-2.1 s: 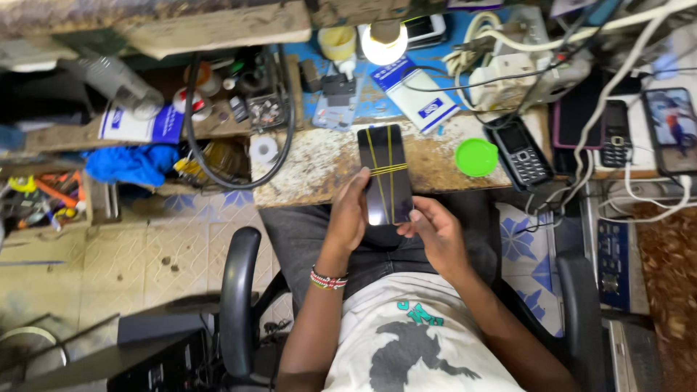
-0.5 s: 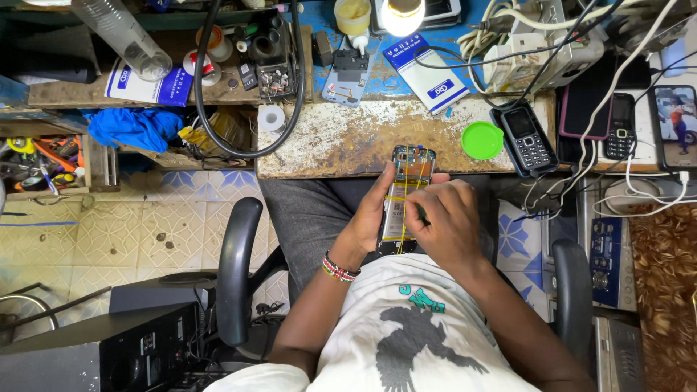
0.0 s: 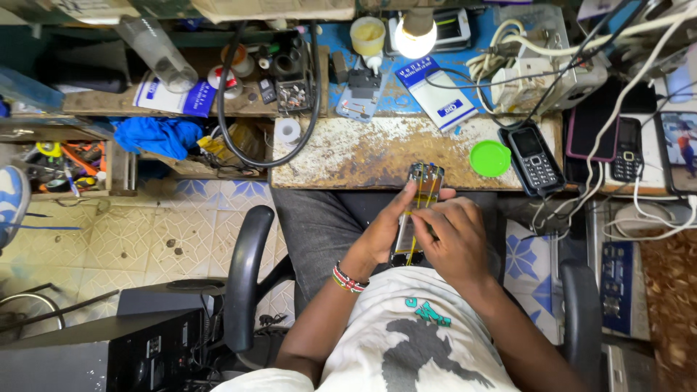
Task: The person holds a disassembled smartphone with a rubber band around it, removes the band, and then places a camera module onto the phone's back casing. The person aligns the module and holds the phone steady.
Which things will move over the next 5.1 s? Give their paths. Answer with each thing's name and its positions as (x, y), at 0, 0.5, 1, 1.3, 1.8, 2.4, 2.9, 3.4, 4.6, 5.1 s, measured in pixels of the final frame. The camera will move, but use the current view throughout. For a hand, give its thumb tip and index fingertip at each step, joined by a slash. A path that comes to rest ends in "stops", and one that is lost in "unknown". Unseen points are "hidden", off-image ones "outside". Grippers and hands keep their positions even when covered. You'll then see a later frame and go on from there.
disassembled smartphone: (417, 213) (416, 218) (413, 213) (412, 210) (416, 205) (404, 203) (400, 201) (398, 200) stops
yellow rubber band: (417, 216) (415, 219) (414, 214) (414, 211) (417, 210) (407, 212) (402, 211) stops
left hand: (417, 183)/(453, 197) (414, 182)/(446, 210) (408, 179)/(445, 200) (408, 176)/(444, 194) (406, 175)/(440, 191) (386, 169)/(433, 182) (376, 168)/(429, 179) (370, 163)/(427, 174) (371, 167)/(419, 171) (363, 165)/(408, 171)
right hand: (417, 215)/(417, 213) (425, 224)/(425, 225) (401, 235)/(416, 232) (388, 251)/(415, 242) (386, 249)/(398, 240) (405, 238)/(408, 236) (394, 264)/(408, 242) (404, 251)/(414, 255) (400, 242)/(413, 262) (396, 241)/(417, 259)

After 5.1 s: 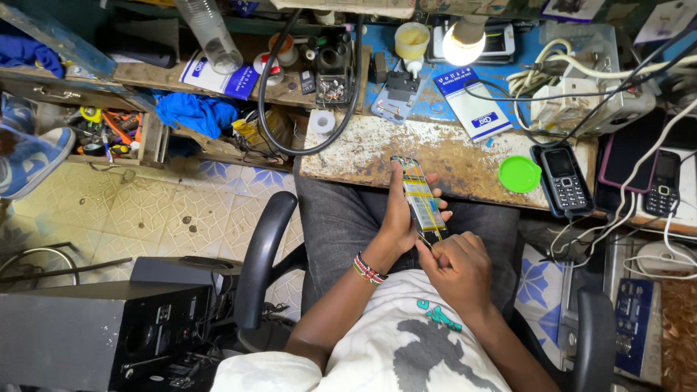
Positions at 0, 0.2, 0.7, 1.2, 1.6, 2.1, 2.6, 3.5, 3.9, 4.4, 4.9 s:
yellow rubber band: (425, 210) (421, 210) (429, 212) (437, 204) (439, 204) (437, 205) (439, 208) (431, 216) (435, 218) (432, 217) (430, 210)
left hand: (394, 164)/(436, 176) (394, 163)/(433, 177) (429, 171)/(438, 169) (423, 168)/(441, 165) (425, 172)/(443, 167) (426, 172)/(444, 173) (443, 198)/(445, 170) (444, 198)/(430, 192) (450, 198)/(438, 189) (449, 194)/(432, 194) (437, 180)/(420, 184)
right hand: (419, 242)/(438, 262) (422, 241)/(436, 259) (438, 242)/(443, 256) (456, 238)/(455, 254) (454, 244)/(454, 258) (455, 246)/(455, 259) (460, 245)/(457, 259) (445, 252)/(449, 270) (450, 250)/(451, 270) (441, 252)/(443, 264) (432, 258)/(448, 279)

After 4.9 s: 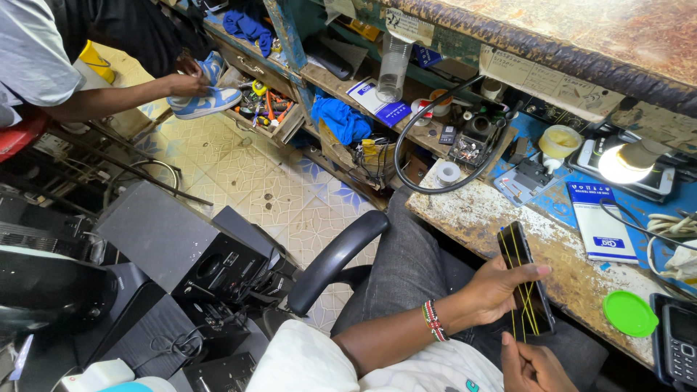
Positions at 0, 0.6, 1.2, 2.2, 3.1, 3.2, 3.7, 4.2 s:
disassembled smartphone: (526, 279) (519, 269) (520, 273) (518, 274) (518, 275) (519, 275) (516, 272) (513, 268)
yellow rubber band: (521, 296) (515, 289) (515, 289) (517, 287) (519, 287) (519, 287) (517, 285) (513, 280)
left hand: (547, 270)/(525, 266) (534, 254)/(529, 259) (536, 258)/(530, 258) (536, 259)/(522, 261) (537, 259)/(522, 263) (537, 259)/(522, 262) (534, 255)/(519, 259) (527, 250)/(518, 255)
right hand: (503, 342)/(510, 373) (500, 332)/(501, 349) (500, 335)/(504, 340) (500, 329)/(509, 316) (497, 329)/(509, 315) (497, 329)/(508, 315) (495, 330)/(507, 313) (500, 332)/(494, 327)

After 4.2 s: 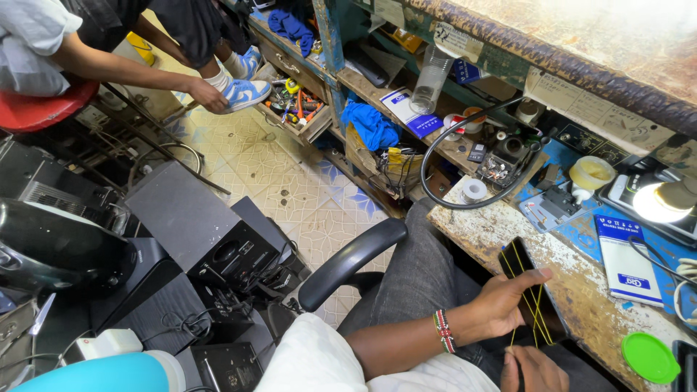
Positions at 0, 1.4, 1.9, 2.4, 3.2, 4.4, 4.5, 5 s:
disassembled smartphone: (533, 291) (539, 298) (543, 304) (543, 301) (538, 299) (544, 305) stops
left hand: (549, 275)/(539, 279) (549, 275)/(540, 281) (552, 278)/(544, 289) (550, 277)/(550, 286) (546, 265)/(560, 295) (557, 281)/(570, 308) (556, 280)/(565, 303) (555, 281)/(558, 300)

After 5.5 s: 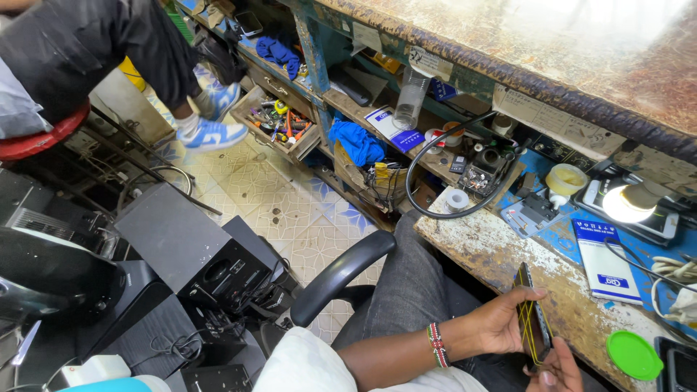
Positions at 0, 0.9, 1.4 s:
yellow rubber band: (528, 321) (540, 333) (533, 331)
left hand: (544, 295)/(540, 312) (558, 312)/(541, 312) (549, 306)/(539, 307)
right hand: (543, 371)/(559, 339) (555, 370)/(549, 369) (536, 360)/(537, 387)

